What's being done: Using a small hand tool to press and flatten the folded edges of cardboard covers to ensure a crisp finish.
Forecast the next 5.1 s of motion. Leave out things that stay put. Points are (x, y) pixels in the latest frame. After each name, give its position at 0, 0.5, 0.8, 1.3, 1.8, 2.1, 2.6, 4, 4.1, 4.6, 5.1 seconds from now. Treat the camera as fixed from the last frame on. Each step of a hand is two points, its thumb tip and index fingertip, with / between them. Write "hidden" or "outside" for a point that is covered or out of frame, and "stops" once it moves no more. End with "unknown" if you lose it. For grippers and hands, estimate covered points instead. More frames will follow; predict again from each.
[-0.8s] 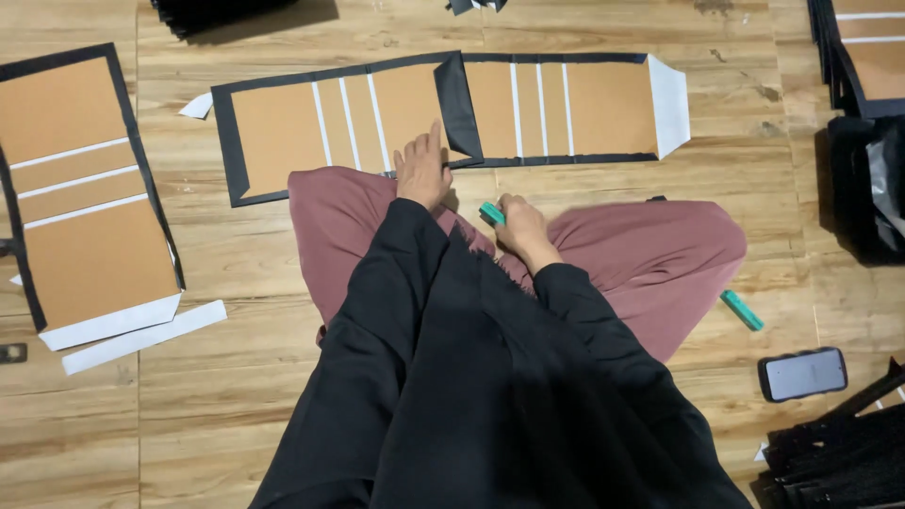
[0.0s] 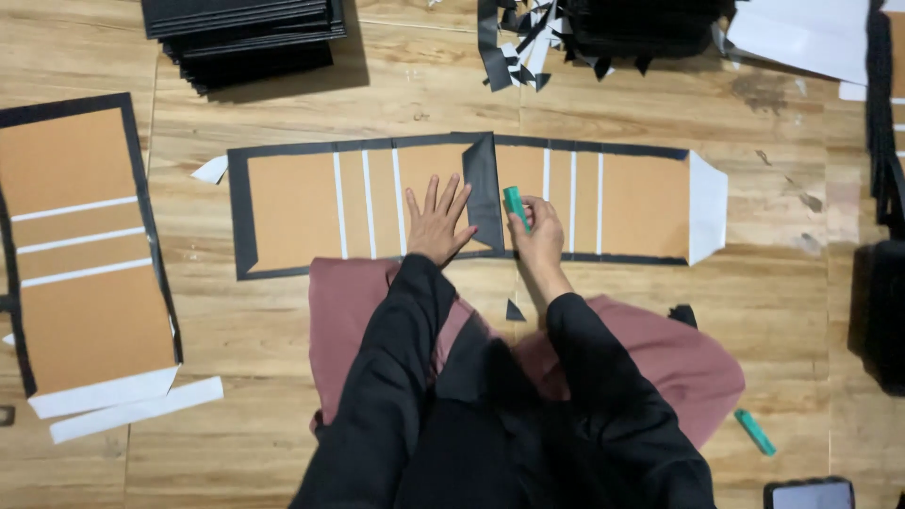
small green hand tool: (516, 208) (482, 125) (475, 220) (482, 221) (494, 133) (480, 156) (481, 166) (642, 228) (640, 226) (692, 223) (738, 225)
black-edged brown cardboard cover: (368, 202) (367, 205) (370, 206) (367, 208) (366, 209) (368, 209) (367, 212) (297, 204) stops
black-edged brown cardboard cover: (573, 201) (573, 201) (573, 201) (573, 201) (573, 201) (573, 201) (573, 201) (573, 201) (573, 201) (468, 204) (472, 194)
left hand: (480, 226)/(472, 185) (468, 215)/(465, 180) (460, 212)/(456, 164) (462, 211)/(455, 165) (460, 212)/(449, 168) (461, 210)/(450, 166) (463, 212)/(448, 167) (520, 234)/(517, 212) (566, 216)/(576, 205) (669, 211)/(708, 204) (640, 216)/(641, 218)
right hand: (511, 220)/(521, 206) (480, 142)/(487, 133) (476, 220)/(483, 213) (488, 226)/(496, 209) (493, 143)/(503, 133) (485, 167)/(491, 154) (486, 176)/(491, 165) (623, 229)/(629, 234) (626, 230)/(629, 236) (681, 223)/(679, 227) (719, 223)/(717, 222)

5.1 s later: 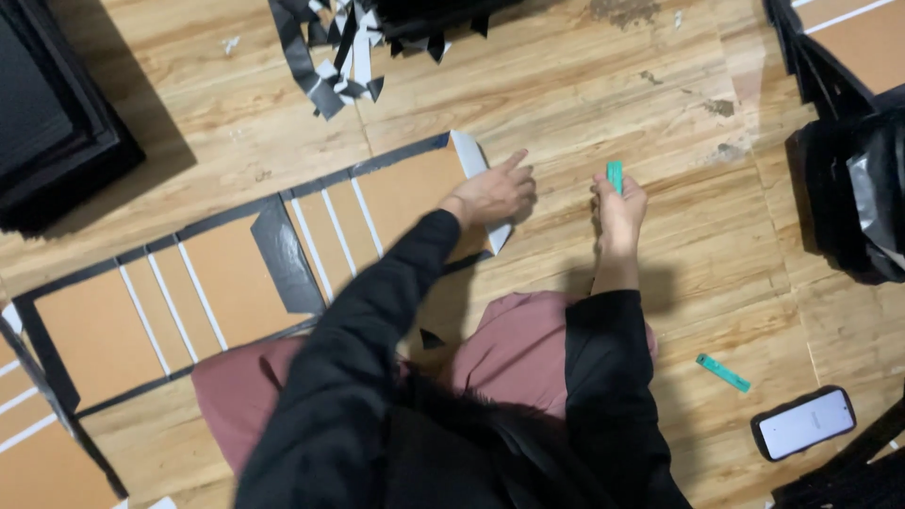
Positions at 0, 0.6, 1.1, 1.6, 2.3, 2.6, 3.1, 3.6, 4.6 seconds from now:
small green hand tool: (615, 180) (548, 192) (440, 204) (424, 186) (452, 316) (458, 321) (467, 316) (455, 268) (398, 233)
black-edged brown cardboard cover: (342, 235) (307, 253) (296, 252) (299, 258) (312, 271) (314, 262) (314, 262) (314, 262) (314, 255)
left hand: (516, 201)/(520, 202) (429, 265)/(439, 237) (422, 263)/(412, 246) (413, 245)/(403, 242) (394, 314)/(385, 283) (393, 347)/(380, 320) (391, 339)/(380, 310) (423, 301)/(426, 260) (425, 289)/(419, 262)
right hand: (596, 184)/(595, 182) (552, 185)/(538, 191) (442, 207)/(442, 197) (430, 193)/(431, 178) (458, 328)/(460, 310) (463, 333)/(467, 318) (466, 326)/(475, 311) (455, 267)/(459, 253) (397, 234)/(400, 224)

